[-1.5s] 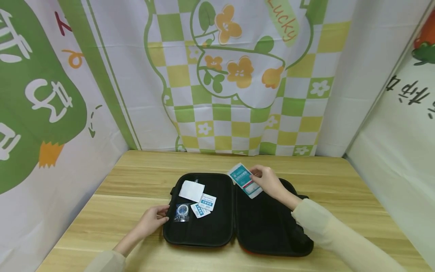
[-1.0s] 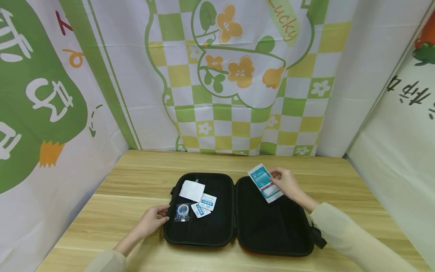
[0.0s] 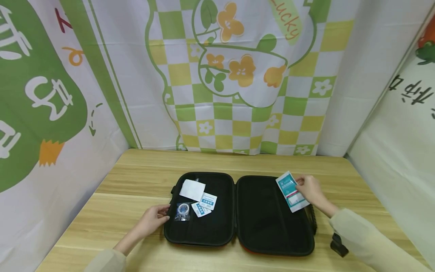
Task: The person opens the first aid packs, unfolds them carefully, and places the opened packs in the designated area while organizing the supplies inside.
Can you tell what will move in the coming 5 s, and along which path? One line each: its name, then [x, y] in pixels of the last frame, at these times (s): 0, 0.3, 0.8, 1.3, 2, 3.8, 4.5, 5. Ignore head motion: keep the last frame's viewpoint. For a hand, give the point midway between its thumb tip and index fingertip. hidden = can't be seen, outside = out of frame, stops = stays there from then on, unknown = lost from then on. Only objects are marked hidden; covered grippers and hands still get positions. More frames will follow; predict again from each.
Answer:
teal and white dressing packet: [293, 191] [293, 194] [288, 197] [280, 197] [271, 197] [262, 196] stops
right hand: [298, 183] [300, 187] [296, 191] [290, 193] [281, 194] [279, 187] [260, 176] [237, 176]

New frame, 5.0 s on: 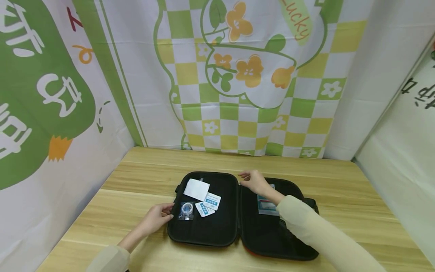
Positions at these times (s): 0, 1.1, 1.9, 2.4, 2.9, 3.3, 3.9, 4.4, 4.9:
white printed dressing packet: [197, 189] [197, 189] [194, 188] [195, 187] [197, 180] [206, 177] [220, 175] [231, 179] [242, 187]
right hand: [242, 177] [206, 186] [201, 192] [202, 191] [207, 184] [216, 176] [229, 176] [240, 179] [254, 188]

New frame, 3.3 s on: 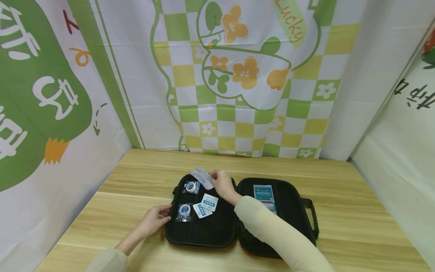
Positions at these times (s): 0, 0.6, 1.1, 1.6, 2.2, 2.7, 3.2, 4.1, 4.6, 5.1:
white printed dressing packet: [203, 178] [218, 176] [228, 180] [239, 188] [264, 199] [284, 207] [299, 217] [293, 226] [289, 232] [282, 234]
right hand: [213, 177] [226, 177] [237, 180] [251, 188] [275, 200] [295, 208] [311, 218] unknown

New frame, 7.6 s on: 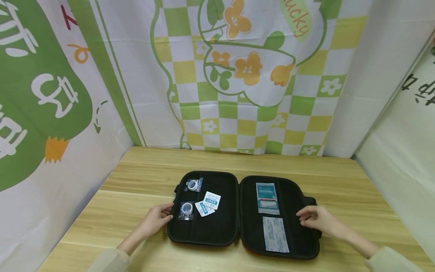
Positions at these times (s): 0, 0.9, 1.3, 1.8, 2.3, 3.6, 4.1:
left hand: [176, 209] [177, 209] [177, 209] [180, 194] [186, 186] [196, 185] [196, 187]
right hand: [300, 219] [308, 209] stops

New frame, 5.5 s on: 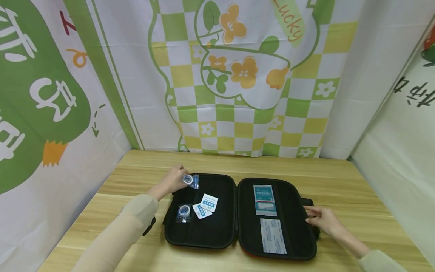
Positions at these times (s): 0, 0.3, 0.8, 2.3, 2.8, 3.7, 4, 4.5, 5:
tape roll in clear wrapper: [188, 180] [185, 180] [186, 182] [194, 184] [202, 185] stops
left hand: [191, 179] [187, 180] [188, 182] [197, 185] [201, 183] [203, 186] [201, 185] [198, 189] [193, 198]

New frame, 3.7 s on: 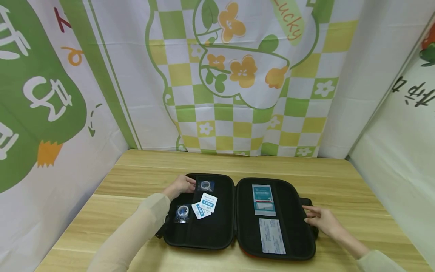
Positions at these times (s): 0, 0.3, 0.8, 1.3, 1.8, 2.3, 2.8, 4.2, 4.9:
tape roll in clear wrapper: [182, 212] [182, 212] [182, 212] [182, 212] [182, 212] [183, 211] [183, 210] [178, 207] [179, 198]
left hand: [201, 186] [200, 184] [197, 189] [192, 198] [187, 205] [188, 208] [190, 210] [182, 201] [182, 193]

